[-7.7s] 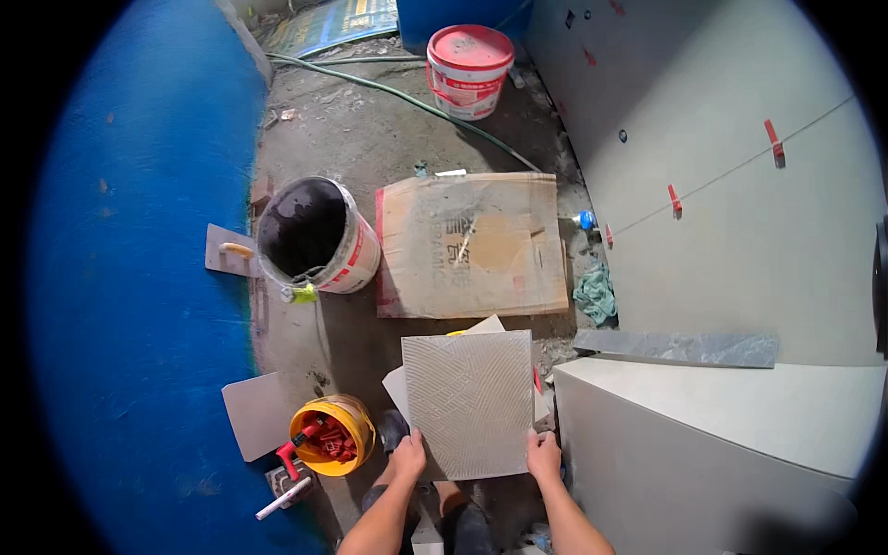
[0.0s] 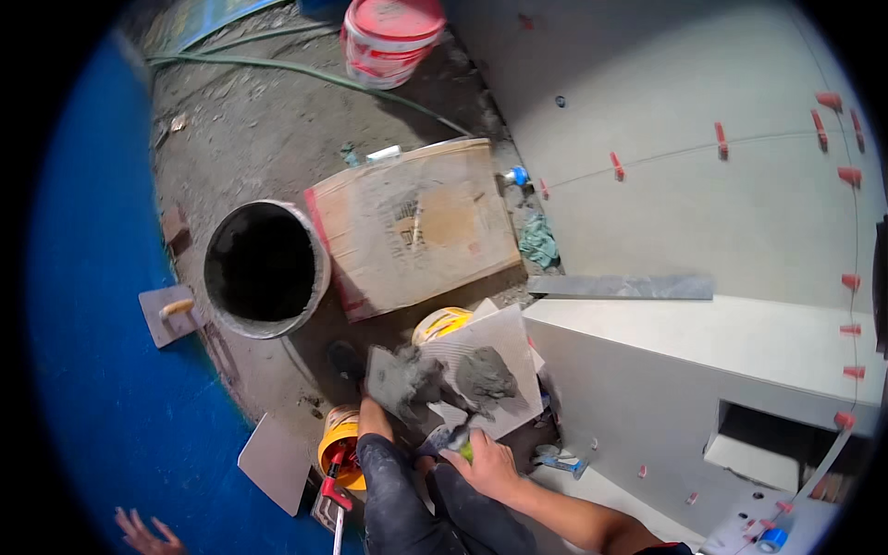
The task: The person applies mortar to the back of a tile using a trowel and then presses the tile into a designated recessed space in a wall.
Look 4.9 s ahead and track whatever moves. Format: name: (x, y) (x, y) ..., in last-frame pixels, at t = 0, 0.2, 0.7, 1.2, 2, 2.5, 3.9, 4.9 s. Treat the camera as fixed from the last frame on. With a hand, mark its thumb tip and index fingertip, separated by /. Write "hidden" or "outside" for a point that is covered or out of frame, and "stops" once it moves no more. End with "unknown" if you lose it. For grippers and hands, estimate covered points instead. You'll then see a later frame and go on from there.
trowel with lime-green handle: (423, 400) (505, 421) (496, 432) (488, 443) (514, 428) (533, 393) (509, 392) (536, 342)
right hand: (444, 453)/(468, 440) (501, 467)/(516, 464) (510, 441)/(504, 451) (490, 466)/(493, 470) (522, 452)/(534, 446) (534, 419)/(544, 416) (518, 416)/(535, 405) (546, 364)/(550, 364)

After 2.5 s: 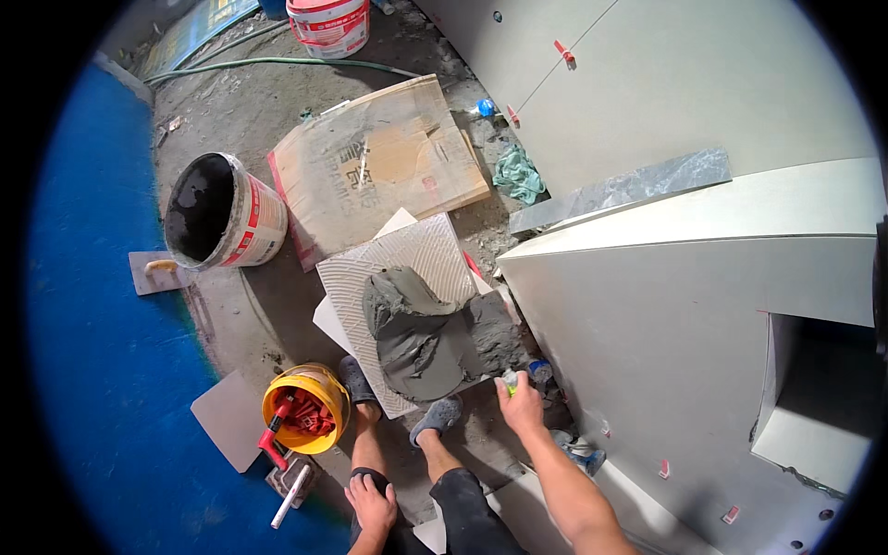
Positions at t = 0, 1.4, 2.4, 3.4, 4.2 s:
trowel with lime-green handle: (498, 347) (445, 334) (489, 273) (429, 194) (421, 273)
left hand: (390, 489)/(366, 477) (374, 472)/(347, 460) stops
right hand: (498, 382)/(517, 381) (454, 366)/(482, 355) (501, 300)/(514, 303) (448, 223)/(475, 221) (456, 310)/(481, 288)

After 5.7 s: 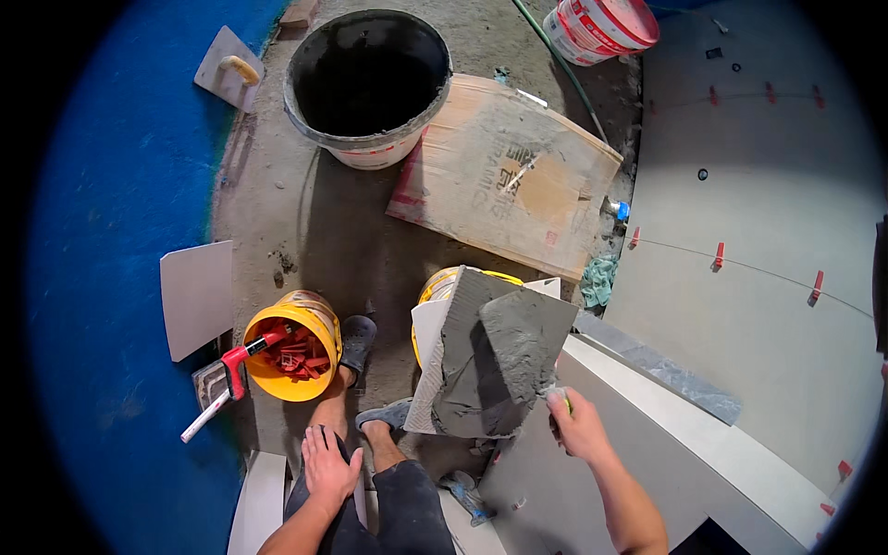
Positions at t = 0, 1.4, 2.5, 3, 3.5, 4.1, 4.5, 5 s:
trowel with lime-green handle: (524, 354) (485, 439) (463, 444) (445, 439) (421, 461) (402, 451) (453, 386) (458, 400)
right hand: (551, 393)/(551, 402) (486, 468)/(478, 477) (447, 470)/(443, 473) (448, 464)/(452, 464) (436, 496)/(448, 488) (427, 479)/(438, 474) (468, 430)/(485, 431) (475, 450)/(464, 454)

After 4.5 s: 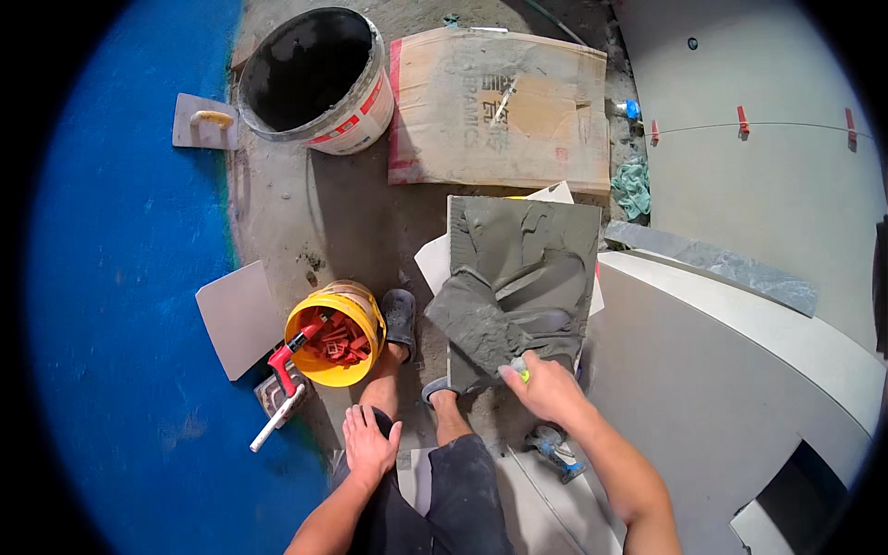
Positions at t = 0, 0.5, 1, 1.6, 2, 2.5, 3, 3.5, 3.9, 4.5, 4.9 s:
trowel with lime-green handle: (483, 330) (493, 344) (458, 313) (589, 271) (594, 288) (485, 315) (558, 327) (514, 253) (551, 375) (516, 395) (532, 416)
left hand: (397, 426)/(364, 405) (399, 426)/(366, 406) (398, 419)/(365, 396) (404, 420)/(376, 400) (402, 421)/(369, 397) (400, 418)/(367, 392) (400, 417)/(370, 394) (391, 415)/(363, 390) (388, 411)/(361, 386) (396, 414)/(372, 392) (395, 419)/(368, 393)
right hand: (507, 374)/(531, 373) (518, 395)/(510, 402) (473, 359)/(479, 354) (598, 292)/(575, 314) (583, 335)/(566, 341) (487, 367)/(487, 375) (563, 369)/(549, 382) (523, 305)/(508, 325) (530, 409)/(513, 420) (502, 436)/(485, 444) (510, 448)/(518, 450)

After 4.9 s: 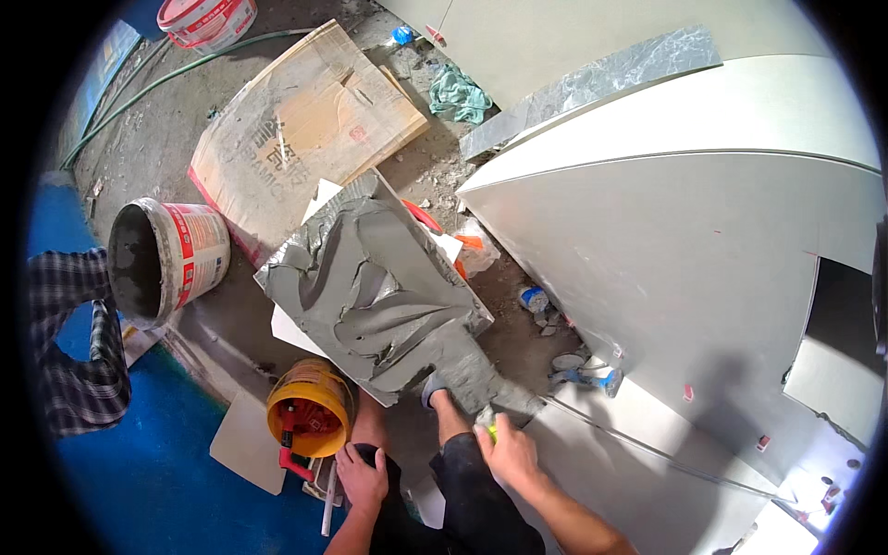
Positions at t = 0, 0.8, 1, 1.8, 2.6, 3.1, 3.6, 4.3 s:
rectangular ceramic tile: (372, 286) (372, 286) (372, 286) (372, 286) (380, 310) (602, 426) (688, 494) (762, 453)
trowel with lime-green handle: (479, 388) (537, 364) (375, 343) (154, 287) stops
left hand: (381, 454)/(349, 446) (391, 447)/(359, 443) (386, 444)/(356, 441) (286, 367)/(272, 357) (274, 246)/(279, 266) (403, 331)/(414, 351) (508, 455)/(513, 468) (617, 300)/(571, 343)
right hand: (477, 430)/(495, 424) (546, 408)/(539, 414) (421, 410)/(416, 389) (503, 349)/(496, 352) (476, 370)/(458, 385) outside/(640, 523) outside/(744, 538) unknown

